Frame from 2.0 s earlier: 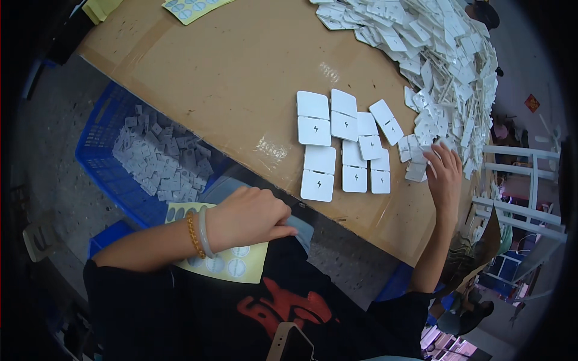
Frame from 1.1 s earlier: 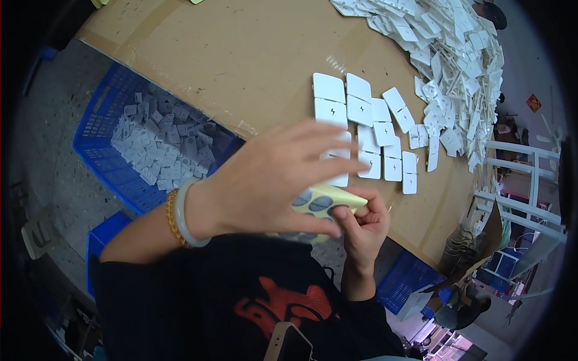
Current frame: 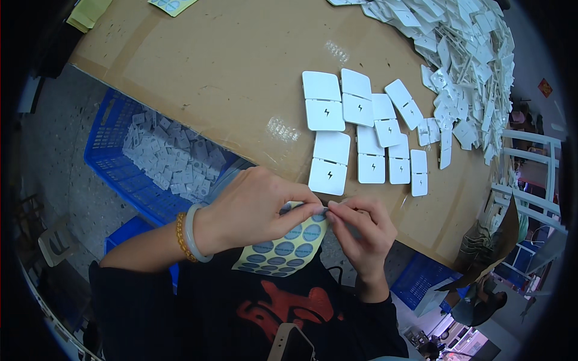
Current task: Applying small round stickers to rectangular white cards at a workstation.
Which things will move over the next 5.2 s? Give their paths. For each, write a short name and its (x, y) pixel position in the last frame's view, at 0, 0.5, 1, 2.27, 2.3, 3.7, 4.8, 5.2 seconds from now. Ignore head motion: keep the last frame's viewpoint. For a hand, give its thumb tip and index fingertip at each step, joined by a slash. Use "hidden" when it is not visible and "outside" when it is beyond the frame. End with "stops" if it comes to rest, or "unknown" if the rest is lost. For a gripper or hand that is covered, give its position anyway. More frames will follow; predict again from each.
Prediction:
yellow sheet of round stickers: (282, 241) (277, 238) (234, 224) hidden hidden hidden (275, 233) (247, 238)
white card with lightning mark: (329, 162) (329, 162) (315, 180) (313, 182) (313, 182) hidden hidden hidden
white card with lightning mark: (322, 101) (322, 101) (322, 101) (322, 101) (322, 101) (317, 146) (318, 146) (312, 164)
round grey sticker: (320, 213) (377, 243) (326, 192) (321, 172) (321, 172) hidden hidden hidden
round grey sticker: hidden hidden hidden hidden hidden hidden (301, 191) (347, 191)
left hand: (312, 214)/(311, 206) (303, 200)/(296, 198) (284, 199)/(310, 199) unknown
right hand: (330, 216)/(334, 205) (358, 253)/(365, 245) (340, 190)/(338, 185) (330, 168)/(329, 166) (328, 169)/(330, 165) (305, 199)/(307, 187) (308, 211)/(311, 197) (363, 192)/(356, 188)

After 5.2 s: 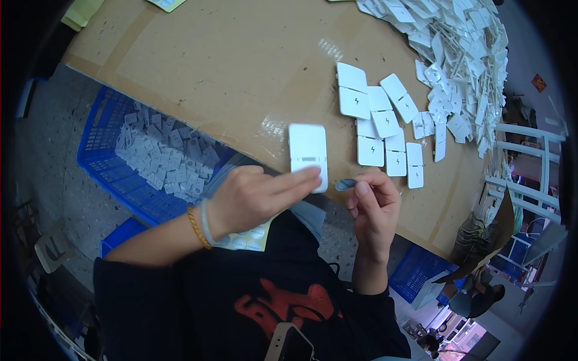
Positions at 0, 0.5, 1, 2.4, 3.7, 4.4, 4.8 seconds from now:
yellow sheet of round stickers: (246, 235) (234, 228) (234, 227) (306, 195) (209, 174) (216, 169) (217, 167)
white card with lightning mark: (309, 158) (301, 176) (301, 175) hidden hidden hidden hidden
white card with lightning mark: (353, 90) (353, 90) (353, 90) (353, 90) (312, 175) stops
round grey sticker: (345, 184) (307, 167) (308, 166) hidden hidden hidden hidden
round grey sticker: hidden hidden hidden (310, 178) (330, 172) (317, 165) (316, 165)
left hand: (293, 192)/(314, 177) (269, 196)/(293, 198) (270, 196)/(294, 199) (293, 170)/(298, 170) (285, 196)/(307, 187) (286, 202)/(310, 194) (286, 202)/(310, 195)
right hand: (360, 185)/(354, 181) (321, 165)/(318, 161) (320, 165)/(317, 160) (329, 183)/(330, 172) (341, 169)/(335, 168) (328, 158)/(324, 159) (322, 163)/(328, 158)

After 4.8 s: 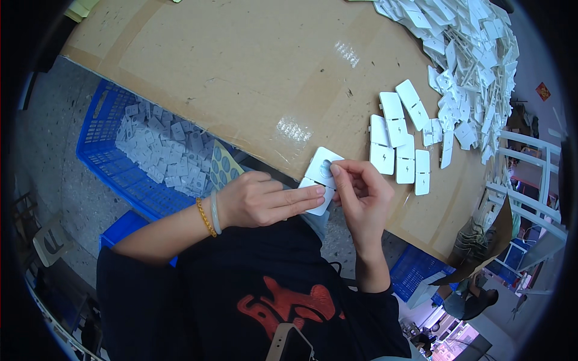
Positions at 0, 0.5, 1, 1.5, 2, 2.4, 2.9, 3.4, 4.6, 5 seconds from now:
yellow sheet of round stickers: (225, 168) (156, 170) (309, 206) (309, 221) (319, 217) (311, 232) (309, 230) (267, 231) hidden hidden
white card with lightning mark: (321, 181) (243, 180) hidden hidden hidden hidden hidden hidden hidden hidden
white card with lightning mark: (381, 145) (381, 145) (381, 145) (381, 145) (381, 145) (381, 145) (381, 145) (339, 153) (330, 179) (331, 179)
round grey sticker: (327, 169) (248, 169) hidden hidden hidden hidden hidden hidden hidden hidden
round grey sticker: hidden hidden hidden (339, 207) (340, 199) (341, 193) (340, 199) (363, 172) (342, 168) (341, 167)
left hand: (294, 205)/(320, 199) (217, 197)/(233, 193) (321, 146)/(321, 145) (318, 213)/(329, 188) (327, 201)/(332, 194) (329, 194)/(328, 188) (328, 175)/(323, 176) (309, 195)/(331, 181) (306, 207)/(321, 197) (307, 207)/(323, 197)
right hand: (334, 167)/(339, 162) (346, 168)/(350, 159) (346, 198)/(363, 175) (342, 213)/(346, 202) (348, 202)/(354, 192) (347, 196)/(352, 185) (345, 220)/(350, 208) (381, 170)/(374, 167) (354, 163)/(349, 161) (350, 166)/(349, 160)

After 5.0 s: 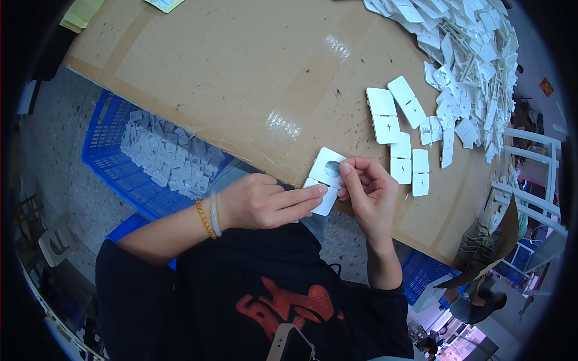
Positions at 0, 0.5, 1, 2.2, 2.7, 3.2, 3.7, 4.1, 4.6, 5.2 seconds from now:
yellow sheet of round stickers: hidden (198, 219) (269, 219) (287, 226) (277, 231) (250, 237) (248, 238) (241, 239) (188, 209) (318, 230)
white card with lightning mark: (323, 181) (269, 167) hidden hidden hidden hidden hidden hidden hidden hidden
white card with lightning mark: (383, 116) (383, 116) (342, 143) (342, 153) (342, 151) (322, 187) (322, 186) (319, 186) hidden hidden
white card with lightning mark: (400, 158) (400, 158) (400, 158) (400, 158) (400, 158) (400, 158) (400, 158) (400, 158) (397, 154) (362, 171)
round grey sticker: (332, 169) (280, 153) hidden hidden hidden hidden hidden hidden hidden hidden
round grey sticker: hidden hidden (289, 185) (317, 192) (394, 195) (332, 177) (330, 175) (323, 175) hidden hidden
left hand: (299, 209)/(314, 199) (282, 254)/(295, 248) (294, 142)/(288, 140) (328, 155)/(331, 149) (324, 180)/(338, 159) (293, 205)/(319, 200) (293, 204)/(320, 201) (286, 204)/(312, 200) (209, 178)/(208, 156) (332, 191)/(336, 185)
right hand: (341, 167)/(341, 161) (276, 146)/(276, 134) (323, 162)/(343, 136) (329, 195)/(331, 186) (390, 201)/(392, 198) (343, 168)/(339, 168) (338, 167)/(336, 167) (323, 172)/(333, 160) (394, 176)/(397, 150) (349, 203)/(353, 191)

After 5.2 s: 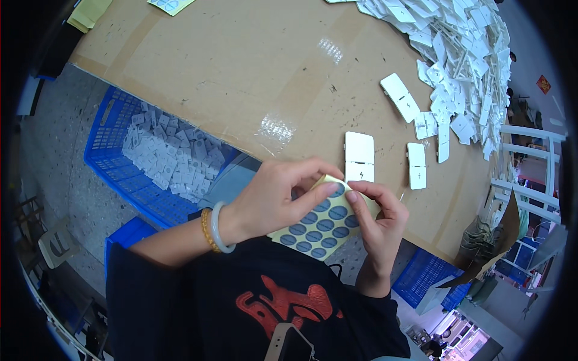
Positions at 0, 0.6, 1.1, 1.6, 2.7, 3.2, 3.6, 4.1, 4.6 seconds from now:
yellow sheet of round stickers: (318, 221) (327, 229) (334, 201) (227, 176) (229, 170) (203, 197) (315, 192) (306, 228) (322, 237)
white card with lightning mark: (359, 162) (359, 162) (359, 162) (328, 183) (328, 181) hidden hidden hidden hidden
white card with lightning mark: (416, 166) (416, 166) (416, 166) (416, 166) (416, 166) (400, 164) (365, 156) stops
round grey sticker: (335, 190) (342, 194) (375, 229) (348, 179) (333, 168) hidden hidden hidden hidden
left hand: (331, 181)/(335, 176) (336, 192)/(333, 191) (331, 167)/(334, 163) (298, 202)/(327, 199) (296, 200)/(326, 200) (226, 170)/(230, 159) (335, 112)/(335, 104) (331, 207)/(333, 193) (344, 193)/(334, 199)
right hand: (348, 195)/(351, 183) (352, 198)/(355, 184) (363, 240)/(367, 235) (364, 171)/(357, 172) (335, 164)/(343, 153) (390, 169)/(402, 154) (316, 217)/(329, 194) (352, 206)/(358, 197) (356, 206)/(357, 190)

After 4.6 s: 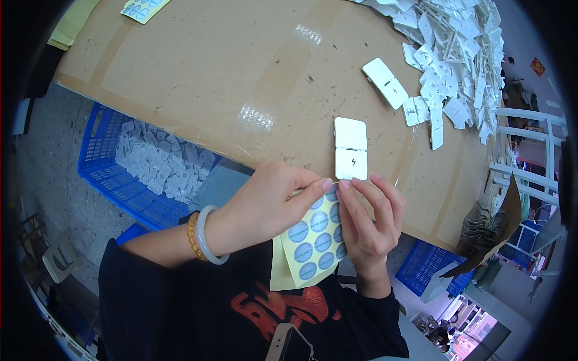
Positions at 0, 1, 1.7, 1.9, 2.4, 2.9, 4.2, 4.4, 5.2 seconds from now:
yellow sheet of round stickers: (309, 236) (250, 243) (245, 240) (244, 240) (234, 242) (248, 231) (288, 226) (290, 228) (207, 202)
white card with lightning mark: (351, 149) (313, 183) (314, 184) (313, 184) (288, 184) hidden hidden hidden hidden
white card with lightning mark: (386, 83) (386, 83) (386, 83) (386, 83) (386, 83) (382, 92) (338, 140) (338, 140) (315, 185)
round grey sticker: (333, 191) (333, 173) (322, 176) (322, 175) (291, 174) hidden hidden hidden hidden
round grey sticker: hidden hidden hidden hidden hidden hidden (320, 192) (318, 192) (330, 179)
left hand: (328, 190)/(320, 196) (276, 206)/(311, 199) unknown
right hand: (344, 202)/(343, 185) (344, 165)/(338, 165) (334, 172)/(332, 170) (333, 173)/(332, 171) (285, 164)/(292, 152) (371, 101)/(389, 84) (335, 192)/(335, 181) (331, 203)/(329, 189) (340, 173)/(336, 172)

